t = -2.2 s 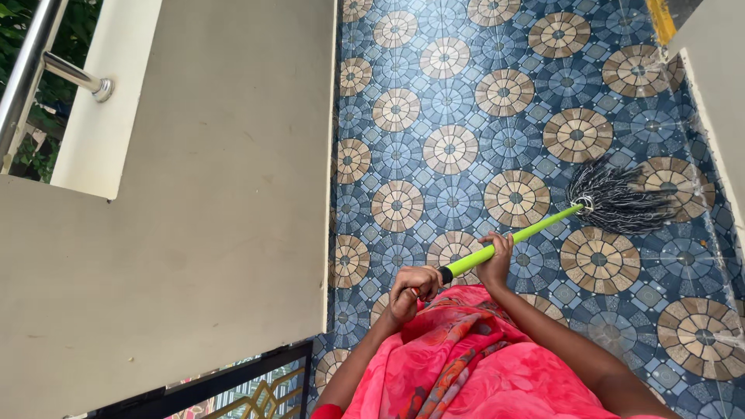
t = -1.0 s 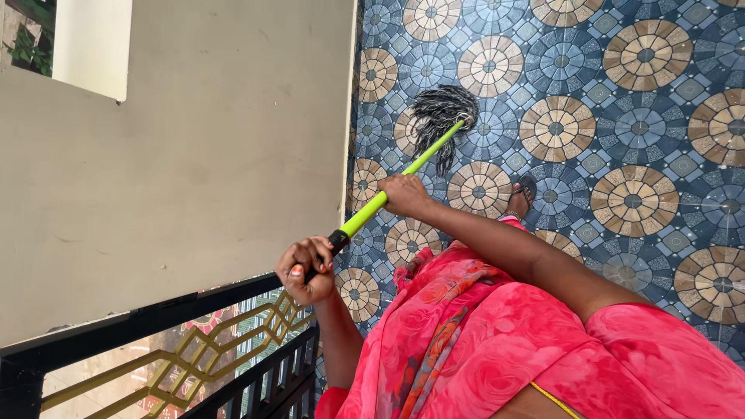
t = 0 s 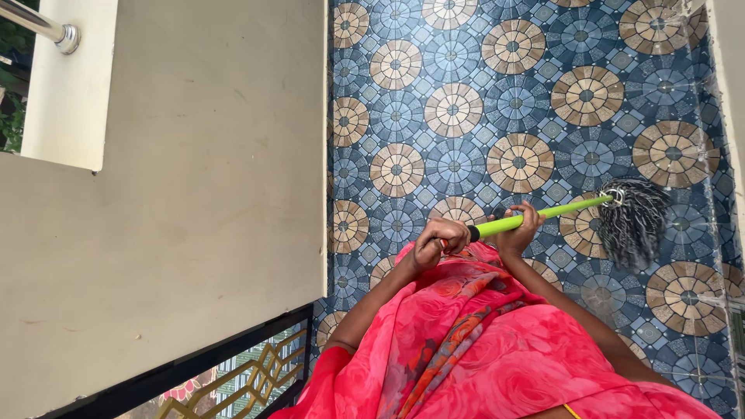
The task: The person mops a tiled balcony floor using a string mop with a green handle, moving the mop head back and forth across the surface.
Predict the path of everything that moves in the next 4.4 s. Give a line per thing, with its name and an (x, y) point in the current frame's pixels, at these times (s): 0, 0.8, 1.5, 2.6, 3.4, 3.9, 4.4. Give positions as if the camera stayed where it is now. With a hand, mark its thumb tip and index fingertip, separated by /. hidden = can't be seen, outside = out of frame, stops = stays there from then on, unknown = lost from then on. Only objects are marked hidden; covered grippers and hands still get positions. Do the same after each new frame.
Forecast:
string mop with green handle: (549, 212) (358, 227) (362, 140) (517, 45) outside outside outside
left hand: (441, 242)/(438, 247) (285, 347)/(300, 347) (285, 233)/(296, 240) (393, 11)/(389, 39) outside outside outside
right hand: (506, 209)/(512, 208) (348, 260)/(348, 249) (352, 183)/(350, 174) (468, 100)/(494, 83) (327, 40)/(323, 21) (302, 36)/(299, 28) outside

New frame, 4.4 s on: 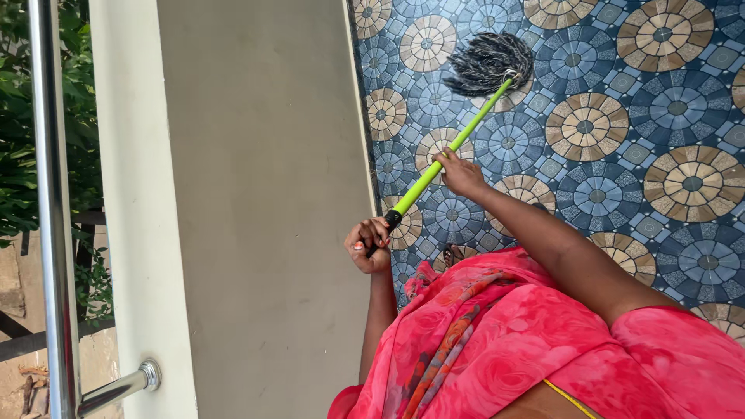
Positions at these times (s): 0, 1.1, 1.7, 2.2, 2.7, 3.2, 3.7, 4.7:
string mop with green handle: (456, 143) (660, 75) (397, 29) (355, 46) outside outside outside outside
left hand: (357, 240)/(368, 245) (553, 147)/(540, 161) (350, 67)/(354, 93) (267, 103)/(281, 123) (373, 29)/(379, 37) outside outside (304, 8)/(314, 11)
right hand: (444, 176)/(436, 159) (586, 127)/(603, 107) (401, 106)/(386, 81) (357, 109)/(353, 99) (440, 23)/(419, 14) (536, 9)/outside (546, 5)/outside (389, 53)/(384, 40)

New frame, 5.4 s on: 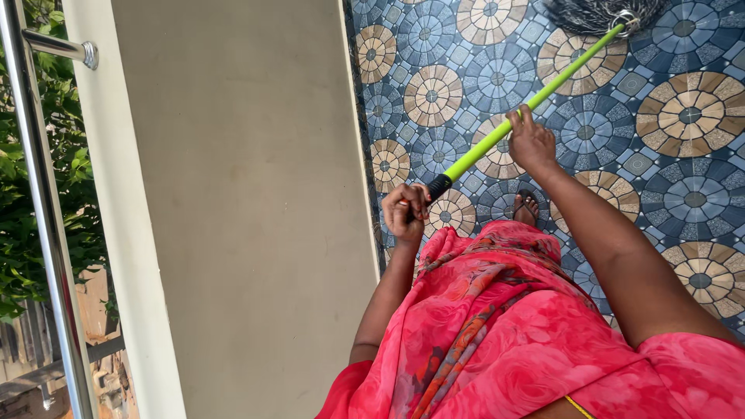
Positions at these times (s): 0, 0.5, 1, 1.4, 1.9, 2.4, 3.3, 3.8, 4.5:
string mop with green handle: (536, 100) (494, 215) (371, 292) (406, 316) (589, 320) outside outside outside outside
left hand: (399, 199)/(413, 209) (398, 336)/(405, 339) outside outside (438, 418)/(448, 417) outside outside outside outside
right hand: (514, 134)/(509, 115) (482, 220)/(489, 202) (390, 290)/(375, 276) (410, 313)/(394, 297) (555, 301)/(549, 276) (621, 392)/(645, 382) outside/(420, 406) outside outside

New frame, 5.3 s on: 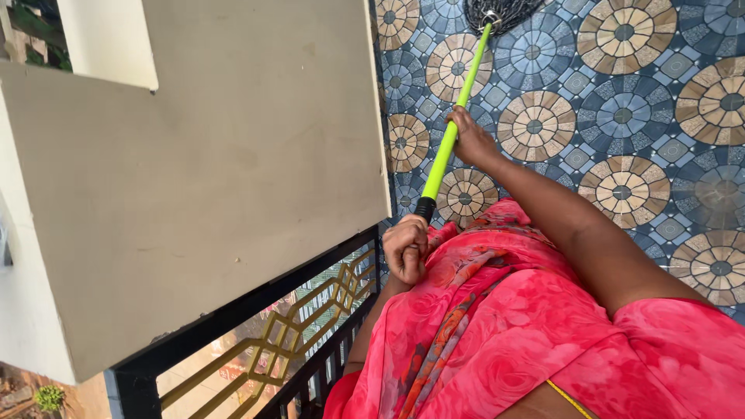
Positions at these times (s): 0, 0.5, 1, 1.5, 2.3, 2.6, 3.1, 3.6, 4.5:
string mop with green handle: (462, 100) (366, 180) (531, 122) outside (486, 248) (458, 307) (625, 307) outside (580, 149)
left hand: (418, 241)/(419, 249) (246, 307)/(268, 303) (383, 218)/(398, 222) (646, 214)/(617, 228) outside outside outside outside (594, 318)/(582, 315)
right hand: (452, 141)/(448, 120) (377, 194)/(365, 184) (505, 144)/(492, 124) (674, 167)/(694, 140) (477, 251)/(463, 235) (456, 303)/(437, 291) (575, 285)/(556, 268) outside (538, 175)/(529, 152)

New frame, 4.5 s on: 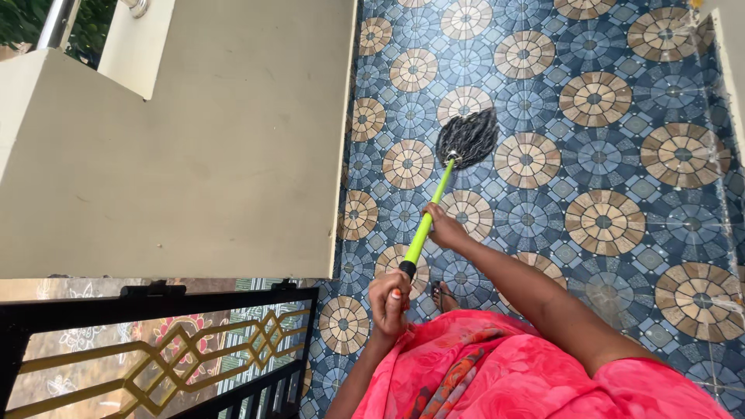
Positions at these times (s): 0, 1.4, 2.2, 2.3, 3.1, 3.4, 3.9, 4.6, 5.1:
string mop with green handle: (436, 198) (477, 42) (368, 25) (359, 23) outside outside outside outside outside
left hand: (398, 289)/(403, 300) (405, 67)/(407, 92) (294, 43)/(299, 56) (268, 36)/(275, 49) outside outside outside outside outside
right hand: (431, 234)/(425, 213) (465, 110)/(468, 88) (361, 80)/(357, 68) (349, 73)/(349, 67) (440, 44)/(448, 31) (433, 37)/(442, 25) outside outside outside

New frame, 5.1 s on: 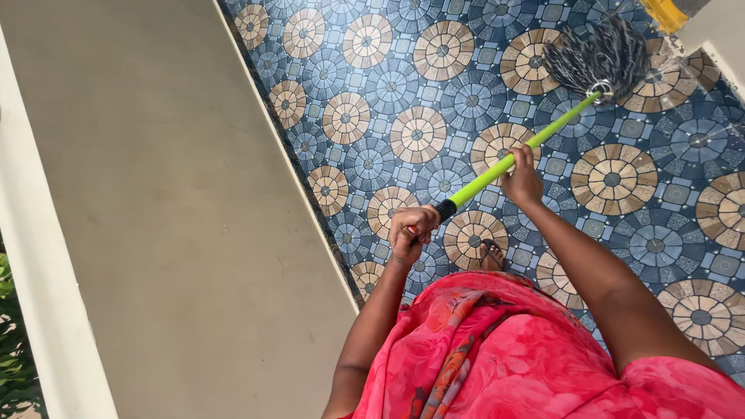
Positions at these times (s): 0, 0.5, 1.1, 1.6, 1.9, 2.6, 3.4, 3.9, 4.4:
string mop with green handle: (533, 142) (484, 199) (316, 331) (377, 359) (494, 274) (646, 371) outside outside outside
left hand: (408, 228)/(416, 240) (390, 323)/(398, 323) outside outside (388, 418)/outside outside outside outside outside
right hand: (503, 174)/(509, 153) (472, 214)/(479, 193) (347, 330)/(328, 322) (388, 354)/(370, 346) (483, 279)/(471, 259) (584, 321)/(583, 321) outside outside outside

